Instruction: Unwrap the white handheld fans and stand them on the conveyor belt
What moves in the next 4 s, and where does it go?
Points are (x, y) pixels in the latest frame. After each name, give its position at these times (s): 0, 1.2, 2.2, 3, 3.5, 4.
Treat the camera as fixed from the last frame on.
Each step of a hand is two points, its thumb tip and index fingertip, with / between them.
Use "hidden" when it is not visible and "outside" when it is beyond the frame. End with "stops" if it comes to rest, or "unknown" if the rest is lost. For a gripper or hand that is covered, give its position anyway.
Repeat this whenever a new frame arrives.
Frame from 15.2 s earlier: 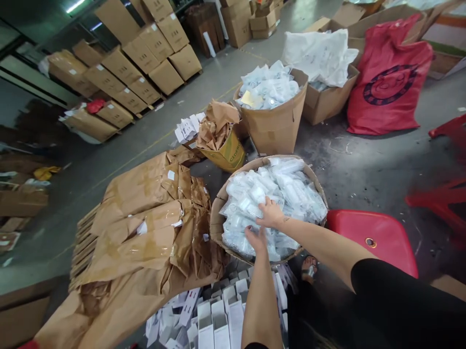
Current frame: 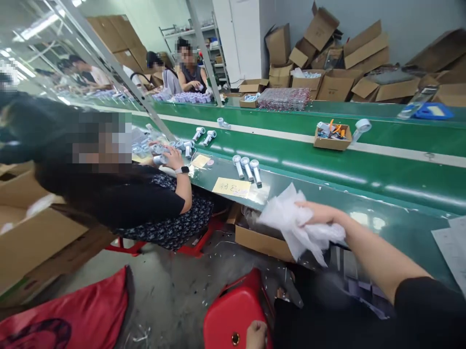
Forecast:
white handheld fan: (256, 172) (261, 153) (350, 168) (339, 159) (348, 167) (347, 176)
bunch of bubble wrap bags: (297, 223) (302, 173) (326, 144) stops
bubble wrap bag: hidden hidden hidden (309, 166) (314, 174) (321, 173)
left hand: (268, 321)/(263, 330) (266, 166)/(263, 168) unknown
right hand: (299, 215)/(292, 203) (316, 199)/(320, 191) (340, 183)/(335, 183) (327, 178)/(320, 173) (344, 179)/(323, 176) (333, 184)/(330, 182)

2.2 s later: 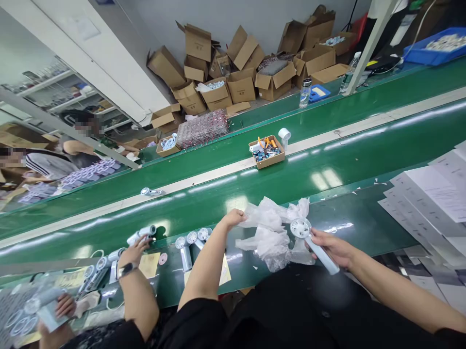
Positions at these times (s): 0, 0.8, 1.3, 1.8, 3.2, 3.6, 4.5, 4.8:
white handheld fan: (313, 243) (301, 254) (315, 262) (319, 272) (333, 224) (328, 222) (332, 220) (332, 220)
white handheld fan: (204, 236) (204, 236) (204, 236) (204, 236) (206, 236) (221, 240) (283, 258) (283, 260)
bubble wrap bag: hidden (274, 251) (285, 257) (294, 261) (328, 220) (326, 226) (330, 230) (330, 230)
bubble wrap bag: hidden hidden hidden hidden hidden hidden (248, 236) (249, 245)
right hand: (310, 239)/(304, 234) (298, 255)/(287, 239) (315, 256)/(291, 240) (308, 262)/(301, 245) (335, 229)/(336, 219) (329, 227)/(332, 220) (288, 263)/(271, 239) (284, 263)/(270, 249)

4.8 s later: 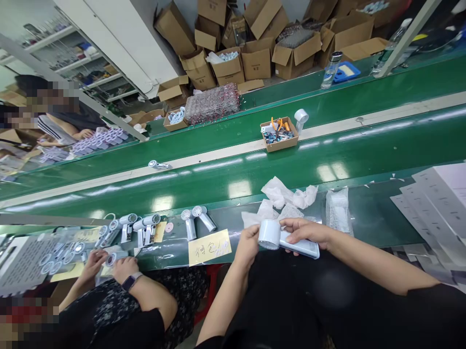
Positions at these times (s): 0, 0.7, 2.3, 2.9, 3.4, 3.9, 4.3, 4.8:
white handheld fan: (286, 239) (301, 243) hidden (371, 210) stops
white handheld fan: (204, 217) (204, 217) (203, 214) (346, 199) (333, 220) (316, 232) (321, 237) (327, 234)
bubble wrap bag: (256, 221) (269, 222) hidden (371, 213) stops
bubble wrap bag: hidden hidden hidden (306, 195) (299, 202) (290, 213) (301, 206) (314, 197)
left hand: (267, 230)/(267, 234) (271, 241)/(274, 233) (215, 217)/(213, 223) (307, 199)/(304, 205) (291, 213)/(291, 214) (284, 212)/(281, 211) (296, 225)/(299, 224) (305, 221)/(300, 207)
right hand: (288, 241)/(274, 228) (296, 238)/(291, 228) unknown

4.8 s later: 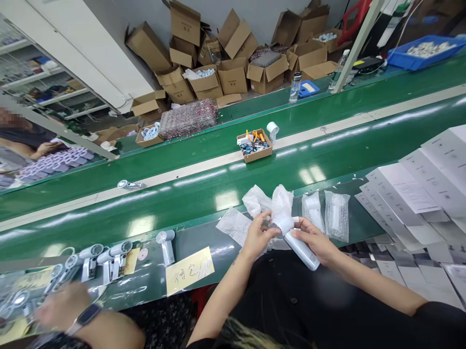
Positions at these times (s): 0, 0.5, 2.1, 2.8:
white handheld fan: (296, 241) (299, 243) (318, 206) (318, 206)
white handheld fan: (166, 245) (166, 245) (184, 237) (283, 216)
bubble wrap bag: (281, 207) (284, 222) (318, 205) (318, 205)
left hand: (279, 230)/(274, 216) (292, 247)/(296, 249) (187, 234)/(193, 237) (267, 236)/(259, 235)
right hand: (292, 231)/(290, 223) (295, 232)/(296, 228) (284, 208)/(285, 210) (279, 214)/(279, 213)

